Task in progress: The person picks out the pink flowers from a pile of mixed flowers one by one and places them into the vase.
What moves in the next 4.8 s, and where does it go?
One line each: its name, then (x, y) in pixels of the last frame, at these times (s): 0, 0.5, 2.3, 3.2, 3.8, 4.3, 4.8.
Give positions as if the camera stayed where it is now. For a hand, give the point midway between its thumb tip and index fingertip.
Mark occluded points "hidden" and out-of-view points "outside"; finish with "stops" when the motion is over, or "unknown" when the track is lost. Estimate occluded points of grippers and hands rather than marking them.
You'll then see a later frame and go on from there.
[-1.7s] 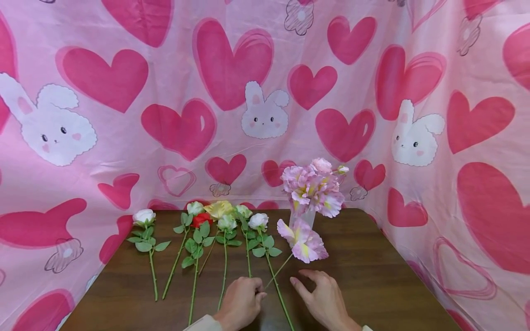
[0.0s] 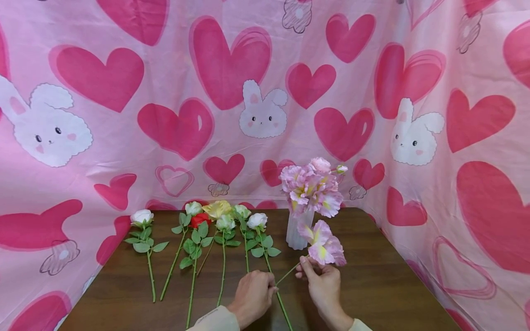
pink and yellow iris flower: (321, 246) (324, 249) (330, 223) (327, 209) (319, 201) (315, 195) (312, 193)
left hand: (277, 295) (275, 293) (249, 285) (244, 288) stops
right hand: (302, 261) (308, 260) (331, 227) (337, 205) (328, 201) (310, 199) (312, 206)

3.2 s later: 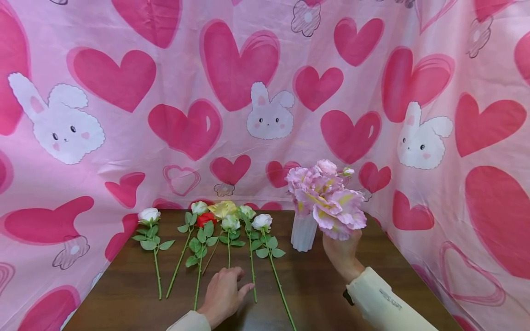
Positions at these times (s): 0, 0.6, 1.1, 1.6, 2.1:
pink and yellow iris flower: (333, 211) (325, 202) (321, 197) (318, 195) (315, 197)
right hand: (344, 207) (334, 203) (316, 201) (318, 207) (316, 210)

